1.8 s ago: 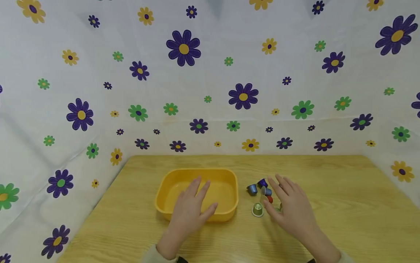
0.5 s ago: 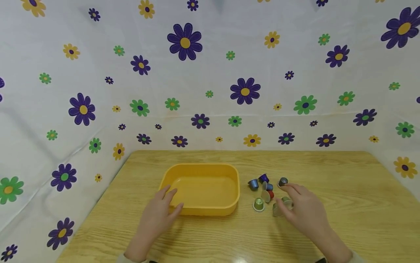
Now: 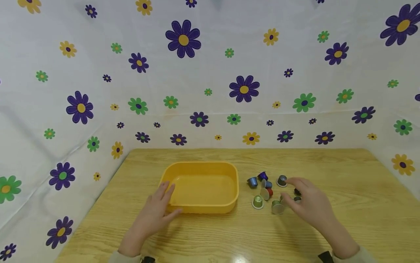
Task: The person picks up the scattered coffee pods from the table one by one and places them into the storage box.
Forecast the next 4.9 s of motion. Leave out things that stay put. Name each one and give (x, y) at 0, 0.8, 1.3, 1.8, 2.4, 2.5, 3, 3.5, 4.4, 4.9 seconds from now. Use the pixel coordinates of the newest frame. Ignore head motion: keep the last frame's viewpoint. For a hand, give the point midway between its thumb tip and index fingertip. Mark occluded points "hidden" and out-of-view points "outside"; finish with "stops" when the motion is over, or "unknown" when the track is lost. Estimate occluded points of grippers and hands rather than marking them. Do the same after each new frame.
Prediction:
right hand: (273, 185) (280, 178) (285, 180) (287, 181) (288, 184) (288, 184) (287, 186) (287, 189) (291, 190) (290, 192)

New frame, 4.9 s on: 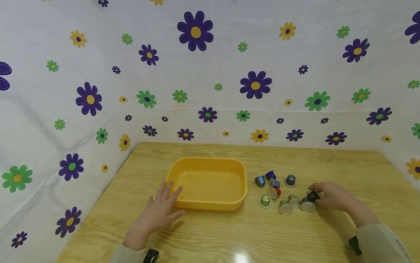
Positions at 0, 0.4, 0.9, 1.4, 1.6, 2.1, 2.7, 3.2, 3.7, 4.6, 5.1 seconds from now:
black coffee pod: (313, 197) (313, 197) (313, 196) (309, 189) (305, 189) (294, 187) (275, 186) (254, 186) (244, 184) (235, 182) (229, 179)
right hand: (298, 193) (299, 194) (301, 192) (296, 186) (293, 185) (282, 184) (265, 182) (246, 182) (236, 180) (227, 179) (222, 177)

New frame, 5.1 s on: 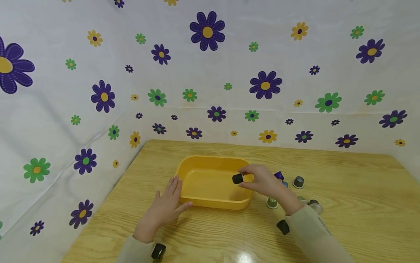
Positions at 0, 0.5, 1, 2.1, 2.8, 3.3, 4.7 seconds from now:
black coffee pod: (238, 178) (233, 178) (224, 177) (201, 179) (190, 182) (188, 184) (192, 194)
right hand: (230, 176) (226, 175) (218, 175) (195, 176) (184, 180) (182, 182) (182, 183)

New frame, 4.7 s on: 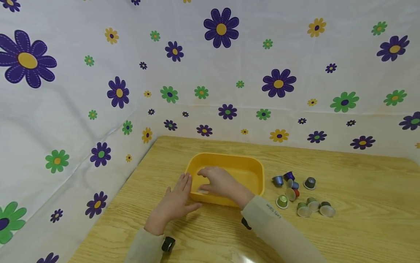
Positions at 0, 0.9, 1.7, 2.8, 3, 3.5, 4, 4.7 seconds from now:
right hand: (193, 179) (211, 177) (244, 179) (279, 183) (286, 184) (299, 188) (306, 190) (308, 195)

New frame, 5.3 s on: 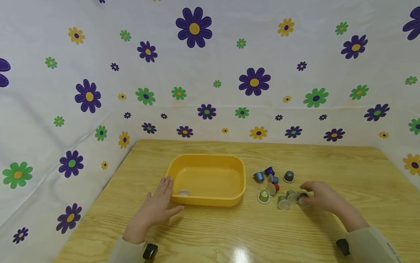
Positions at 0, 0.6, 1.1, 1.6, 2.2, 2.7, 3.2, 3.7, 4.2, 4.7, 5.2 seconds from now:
dark coffee pod with silver lid: (304, 199) (304, 199) (304, 199) (304, 198) (305, 196) (309, 187) (304, 177) (295, 174) (282, 169) (263, 167) (245, 166)
right hand: (288, 191) (289, 193) (289, 194) (289, 194) (290, 190) (294, 182) (290, 173) (281, 170) (269, 167) (252, 164) (234, 163)

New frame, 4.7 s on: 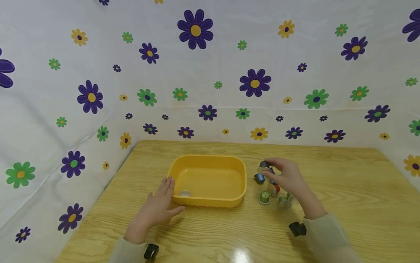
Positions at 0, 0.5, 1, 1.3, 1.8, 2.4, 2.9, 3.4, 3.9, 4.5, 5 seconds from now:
dark coffee pod with silver lid: (264, 167) (245, 166) (230, 169) (221, 169) (211, 166) (197, 164) (191, 167) (188, 169) (186, 171) (187, 187) (187, 187)
right hand: (253, 165) (235, 163) (220, 168) (212, 167) (202, 165) (188, 163) (183, 165) stops

